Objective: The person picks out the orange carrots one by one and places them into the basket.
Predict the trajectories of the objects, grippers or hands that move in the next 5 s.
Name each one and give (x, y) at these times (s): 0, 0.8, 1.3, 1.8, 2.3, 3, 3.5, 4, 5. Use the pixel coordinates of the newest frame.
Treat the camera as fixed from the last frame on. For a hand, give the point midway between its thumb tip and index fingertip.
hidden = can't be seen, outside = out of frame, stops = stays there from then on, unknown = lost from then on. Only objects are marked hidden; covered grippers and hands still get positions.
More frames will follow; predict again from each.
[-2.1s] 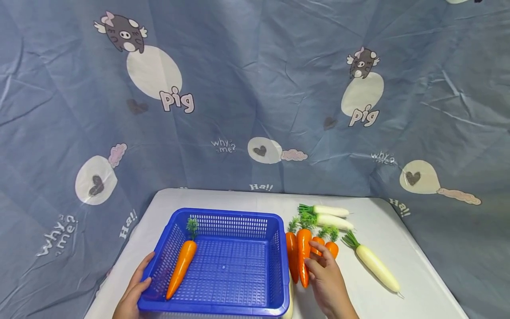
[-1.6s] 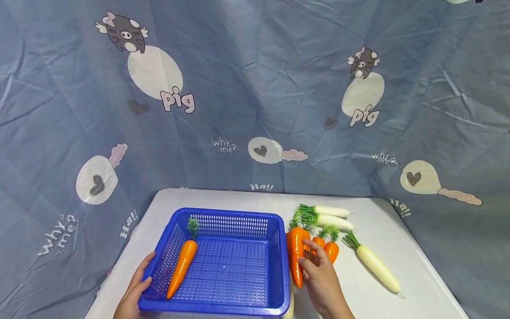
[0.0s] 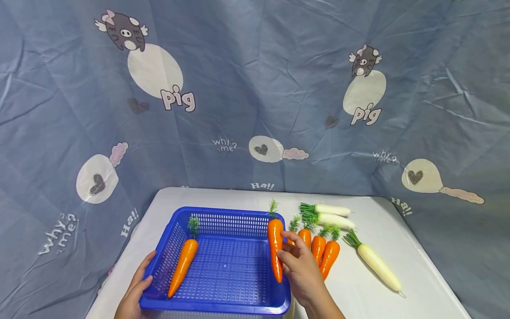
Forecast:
orange toy carrot: (276, 246) (261, 245) (255, 240) (247, 237) (233, 235) (219, 235) (207, 242) (198, 250) (203, 256)
right hand: (273, 243) (258, 240) (254, 234) (245, 232) (233, 230) (218, 226) (205, 235) (195, 241) (199, 248)

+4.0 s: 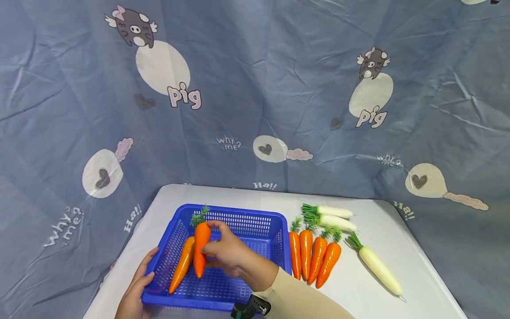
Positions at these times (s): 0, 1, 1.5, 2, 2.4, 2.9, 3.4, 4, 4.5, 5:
orange toy carrot: (201, 247) (205, 254) (197, 266) stops
right hand: (198, 238) (201, 245) (202, 246) (200, 248) (201, 247) (204, 241) (209, 241) (217, 240) (227, 242) (236, 245)

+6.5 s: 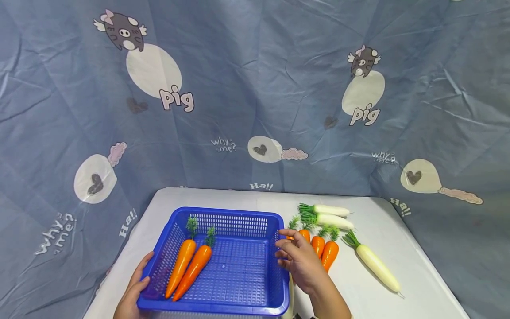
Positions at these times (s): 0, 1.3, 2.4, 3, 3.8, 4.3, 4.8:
right hand: (273, 237) (298, 241) (320, 248) (329, 252) (326, 252) stops

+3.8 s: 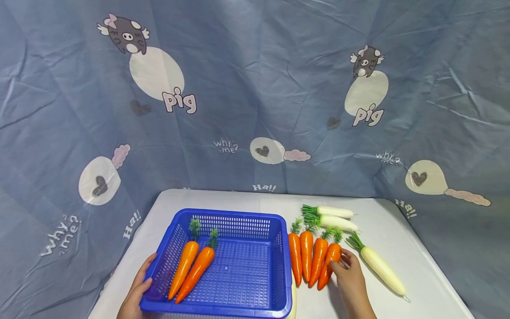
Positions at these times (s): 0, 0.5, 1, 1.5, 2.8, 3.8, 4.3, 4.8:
orange toy carrot: (329, 264) (330, 264) (329, 265) (331, 265) (336, 265) (334, 259) (325, 258) (317, 257)
right hand: (330, 254) (328, 253) (327, 254) (330, 255) (333, 257) (334, 250) (324, 248) (317, 245)

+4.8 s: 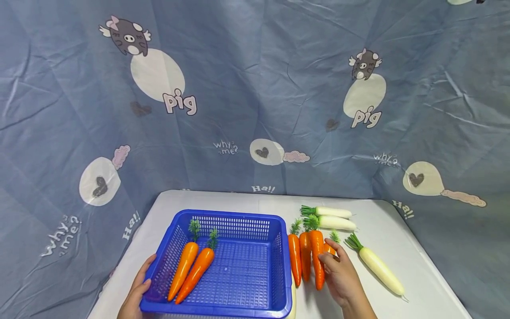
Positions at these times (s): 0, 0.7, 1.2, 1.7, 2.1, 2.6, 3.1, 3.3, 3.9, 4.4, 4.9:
orange toy carrot: (318, 256) (310, 254) (301, 251) (292, 252) (283, 253) (271, 251) (261, 248) (256, 245) (240, 241) (233, 247) (233, 253)
right hand: (316, 246) (307, 243) (298, 241) (290, 241) (280, 242) (270, 241) (259, 236) (254, 234) (239, 229) (231, 233) (229, 240)

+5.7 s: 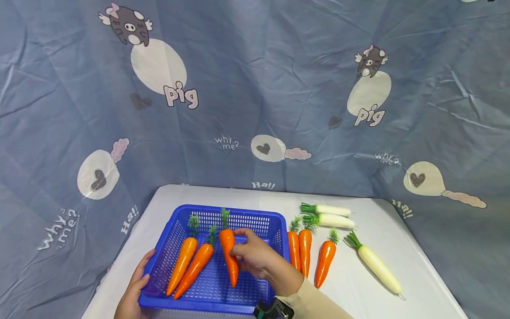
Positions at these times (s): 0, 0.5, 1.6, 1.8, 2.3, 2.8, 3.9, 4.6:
orange toy carrot: (230, 254) (217, 269) stops
right hand: (226, 243) (228, 243) (238, 233) (248, 230) (271, 233) (292, 241) (320, 256) (327, 258)

